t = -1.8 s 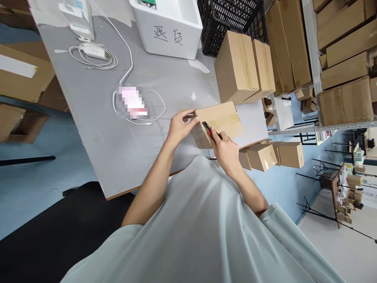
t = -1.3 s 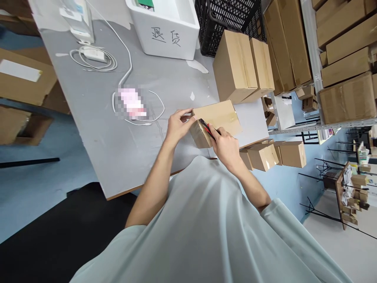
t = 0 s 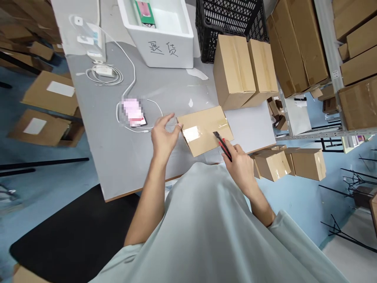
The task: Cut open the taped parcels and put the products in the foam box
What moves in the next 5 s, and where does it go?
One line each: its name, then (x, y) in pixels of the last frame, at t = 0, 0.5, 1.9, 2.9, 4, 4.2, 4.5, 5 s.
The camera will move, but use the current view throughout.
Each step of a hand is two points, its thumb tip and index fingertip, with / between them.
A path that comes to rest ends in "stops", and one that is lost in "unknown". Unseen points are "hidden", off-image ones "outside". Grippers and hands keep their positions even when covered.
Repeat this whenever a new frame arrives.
small cardboard parcel: (205, 130) (204, 128) (195, 132) (209, 135) stops
red and black utility knife: (223, 146) (235, 131) (235, 131) (236, 125) (196, 140) (194, 140) (215, 133) (241, 126)
left hand: (183, 123)/(179, 113) (223, 125)/(224, 122) (183, 135)/(167, 120) (183, 141)/(182, 136) (191, 150)/(188, 136) (190, 150)/(187, 136) (190, 149)/(186, 137) (190, 148)/(183, 137)
right hand: (226, 155)/(224, 140) (238, 138)/(234, 127) (229, 130)/(232, 134) (233, 132)/(236, 132) (204, 137)/(200, 138) (203, 136)/(201, 138) (221, 131)/(219, 133) (249, 124)/(243, 126)

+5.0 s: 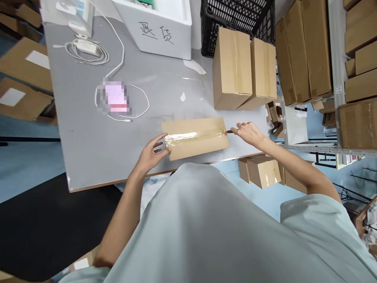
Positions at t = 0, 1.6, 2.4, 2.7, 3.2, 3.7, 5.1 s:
red and black utility knife: (232, 131) (226, 129) (185, 154) (184, 154) (179, 152) (183, 158) (227, 134)
left hand: (172, 148)/(166, 134) (179, 144)/(178, 135) (170, 131)/(173, 125) (171, 131)/(174, 125) (172, 131)/(174, 126) (173, 134)/(175, 129) (201, 121)/(203, 113)
right hand: (240, 131)/(234, 132) (218, 135)/(225, 140) (187, 161)/(183, 147) (186, 160)/(184, 147) (184, 168)/(179, 147) (192, 174)/(186, 154) (222, 141)/(225, 145)

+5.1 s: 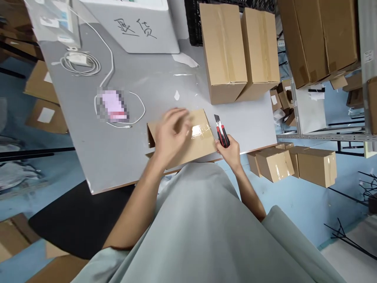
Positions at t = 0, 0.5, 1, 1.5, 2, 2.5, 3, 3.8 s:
red and black utility knife: (221, 132) (222, 135) (217, 136) (216, 137) (217, 136) (218, 146) stops
left hand: (186, 121)/(189, 112) (203, 115)/(203, 109) (205, 115)/(206, 109) (205, 114)/(210, 110) (206, 115)/(210, 112) (206, 115)/(209, 111) (207, 115)/(211, 111) (209, 117)/(211, 114)
right hand: (216, 140)/(220, 144) (220, 141)/(221, 132) (218, 143)/(219, 132) (222, 152)/(220, 136) (220, 151)/(221, 137) (222, 160)/(222, 145) (223, 166)/(219, 145) (218, 165)/(218, 145)

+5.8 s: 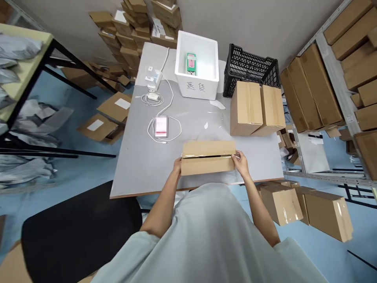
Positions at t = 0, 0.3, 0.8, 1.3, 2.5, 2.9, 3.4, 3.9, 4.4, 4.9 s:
green and pink product box: hidden hidden hidden (213, 154) (214, 159) (204, 165) (198, 154) (194, 154) (195, 151) (199, 148)
left hand: (190, 152)/(190, 154) (182, 160)/(180, 155) (195, 158)/(198, 152) (198, 174)/(203, 177) (213, 163)/(213, 155) (197, 169)/(194, 156) (173, 147)/(175, 145) (173, 135)/(185, 131) (189, 137)/(189, 131) (193, 132)/(190, 126)
right hand: (232, 153)/(233, 151) (232, 155)/(233, 146) (230, 143)/(228, 141) (229, 125)/(229, 128) (231, 157)/(236, 150) (228, 158)/(228, 154) (218, 163)/(223, 153) (211, 168)/(211, 169) (211, 165)/(203, 170) (203, 167)/(211, 153)

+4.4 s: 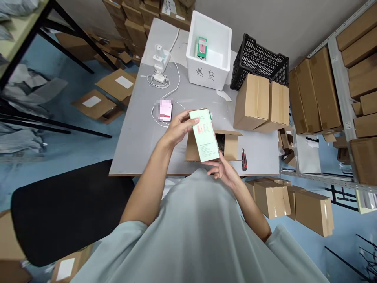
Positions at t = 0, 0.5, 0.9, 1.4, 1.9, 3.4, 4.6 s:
green and pink product box: (204, 135) (209, 132) (210, 133) (209, 130) (214, 132) (208, 139) (213, 136)
left hand: (201, 120)/(199, 115) (205, 117)/(201, 111) (206, 123)/(201, 110) (208, 121)/(199, 110) (204, 118)/(200, 107) (204, 128)/(206, 119) (216, 128)/(204, 109)
right hand: (218, 151)/(208, 156) (209, 152)/(217, 140) (215, 152)/(217, 145) (209, 153)/(221, 138) (220, 149)/(218, 142) (217, 155)/(212, 151) (209, 154)/(225, 136)

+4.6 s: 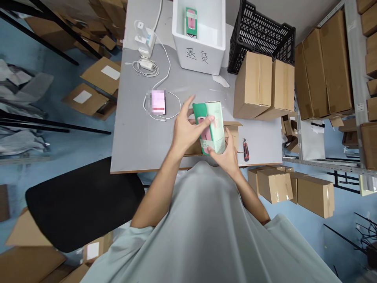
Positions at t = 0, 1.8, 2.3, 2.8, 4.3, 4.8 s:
green and pink product box: (209, 128) (207, 127) (212, 127) (215, 128) (203, 19) (198, 12)
left hand: (212, 119)/(196, 97) (209, 123)/(197, 106) (209, 124)/(205, 113) (220, 134)/(208, 112) (202, 41)/(190, 43) (187, 36)/(178, 21)
right hand: (206, 148)/(224, 127) (211, 144)/(220, 127) (212, 144)/(219, 126) (214, 133)/(231, 109) (201, 41)/(207, 46) (202, 22)/(200, 32)

